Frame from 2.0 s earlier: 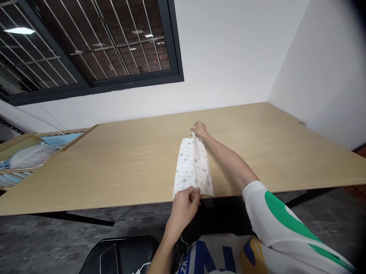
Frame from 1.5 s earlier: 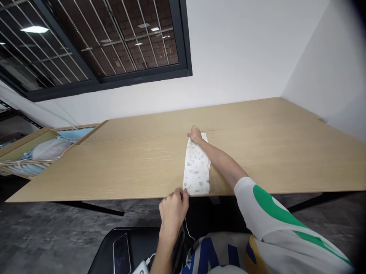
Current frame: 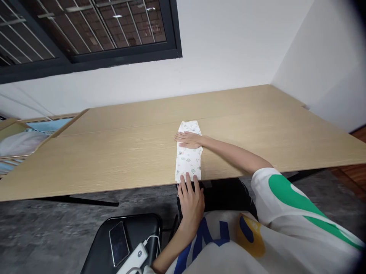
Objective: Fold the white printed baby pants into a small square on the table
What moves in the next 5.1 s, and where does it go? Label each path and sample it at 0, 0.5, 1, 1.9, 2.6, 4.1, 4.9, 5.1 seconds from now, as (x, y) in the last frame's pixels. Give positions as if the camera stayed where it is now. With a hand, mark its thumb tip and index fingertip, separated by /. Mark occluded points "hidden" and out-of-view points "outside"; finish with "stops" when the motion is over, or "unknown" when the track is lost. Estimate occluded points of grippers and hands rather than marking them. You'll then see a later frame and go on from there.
white printed baby pants: (189, 151) (189, 152) (189, 151) (195, 151) (191, 149) (191, 150) (202, 164) (202, 160)
left hand: (199, 189)/(195, 176) (198, 189)/(195, 176) (184, 185)/(189, 177) (187, 181)/(184, 172) (201, 171)/(196, 159) (194, 168)/(192, 160) (196, 185)/(194, 174) (196, 182)/(196, 170)
right hand: (179, 146)/(174, 141) (181, 130)/(178, 125) (183, 137)/(179, 131) (197, 142)/(195, 141) (185, 140)/(185, 141) (186, 148)/(181, 140) (217, 174)/(209, 171) (216, 166)/(211, 164)

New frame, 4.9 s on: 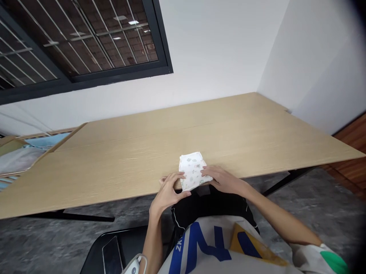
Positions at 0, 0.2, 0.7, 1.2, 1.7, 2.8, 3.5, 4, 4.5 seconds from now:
white printed baby pants: (193, 170) (193, 166) (191, 160) (190, 160) (190, 161) (192, 155) (193, 163) stops
left hand: (188, 191)/(186, 180) (188, 188)/(188, 177) (182, 164)/(181, 166) (182, 167)/(190, 156) (184, 164)/(187, 158) (184, 165)/(185, 159) (200, 175)/(194, 164) (205, 179)/(201, 171) (194, 174)/(193, 167)
right hand: (208, 179)/(200, 177) (206, 171)/(202, 169) (200, 154)/(201, 149) (190, 164)/(186, 154) (194, 167)/(195, 151) (199, 151)/(196, 144) (187, 149)/(184, 141) (181, 166)/(175, 158) (189, 142)/(186, 134)

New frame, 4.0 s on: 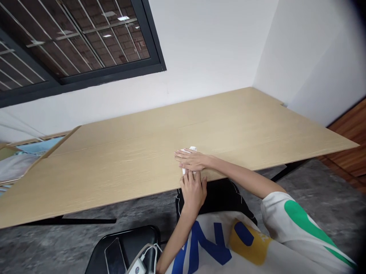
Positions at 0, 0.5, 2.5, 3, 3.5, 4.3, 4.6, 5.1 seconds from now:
white printed baby pants: (191, 161) (191, 161) outside outside (308, 201) (186, 178) (186, 157) (191, 155)
left hand: (203, 178)/(199, 170) (192, 173)/(190, 166) outside/(365, 178) outside (276, 151)/(272, 142) (120, 142)/(129, 134) (150, 132)/(161, 135) (172, 136)/(174, 134)
right hand: (179, 166)/(173, 158) (186, 141)/(182, 133) unknown

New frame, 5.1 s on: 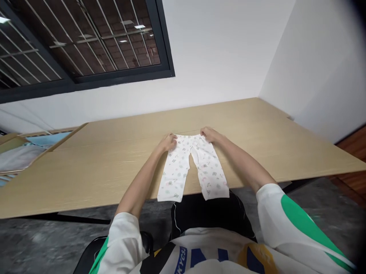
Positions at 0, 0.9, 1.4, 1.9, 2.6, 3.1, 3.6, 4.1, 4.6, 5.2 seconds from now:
white printed baby pants: (192, 161) (192, 157) (185, 158) (177, 163) (176, 160) (176, 163) (177, 163) (177, 164) (178, 164) (181, 173)
left hand: (175, 141)/(177, 139) (233, 184)/(225, 183) (203, 176)/(202, 185) (161, 189)/(162, 195) (186, 200)/(178, 192) (184, 201)/(178, 188) (183, 201)/(178, 188) (180, 201)/(180, 190) (168, 203)/(179, 192) (166, 210)/(168, 204)
right hand: (207, 138)/(202, 136) (203, 132)/(202, 131) (196, 126)/(197, 122) (175, 133)/(175, 129) (159, 195)/(147, 188) (169, 169)/(163, 161) (175, 144)/(172, 138) (176, 147)/(174, 141) (188, 201)/(184, 192) (191, 190)/(192, 190)

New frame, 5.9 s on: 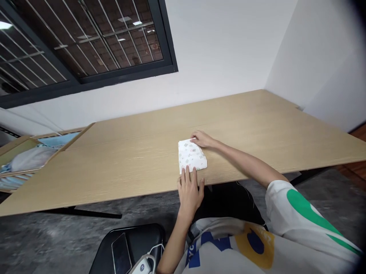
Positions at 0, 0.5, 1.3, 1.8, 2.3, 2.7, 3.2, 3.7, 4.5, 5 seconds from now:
white printed baby pants: (191, 155) (191, 155) (191, 158) (191, 160) (201, 174) (199, 165) (199, 163) stops
left hand: (200, 180)/(195, 168) (200, 180)/(194, 174) (201, 180)/(195, 168) (202, 184)/(196, 174) (193, 196)/(195, 183) (191, 172)/(189, 177) (189, 166)/(183, 160) (200, 167)/(195, 155) (200, 165)/(194, 154) (200, 172)/(196, 161)
right hand: (191, 140)/(191, 141) (180, 177)/(172, 171) (183, 152)/(178, 144) (198, 171)/(193, 161) (220, 183)/(207, 179) (211, 163)/(213, 165) (208, 155)/(210, 148) (201, 166)/(199, 153) (201, 164)/(199, 154) (212, 164)/(210, 148)

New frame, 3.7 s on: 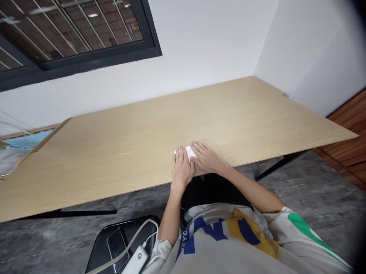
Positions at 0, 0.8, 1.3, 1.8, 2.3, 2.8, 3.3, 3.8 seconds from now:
left hand: (191, 159)/(185, 148) (191, 157)/(184, 147) (190, 164)/(186, 153) (193, 165)/(190, 156) (187, 155)/(186, 152) (187, 159)/(178, 153) (203, 166)/(197, 156) (203, 167)/(198, 157)
right hand: (191, 158)/(189, 145) (191, 156)/(189, 146) (202, 156)/(200, 139) (200, 163)/(192, 152) (197, 157)/(193, 150) (188, 139)/(187, 133) (174, 145)/(169, 135) (181, 138)/(179, 131)

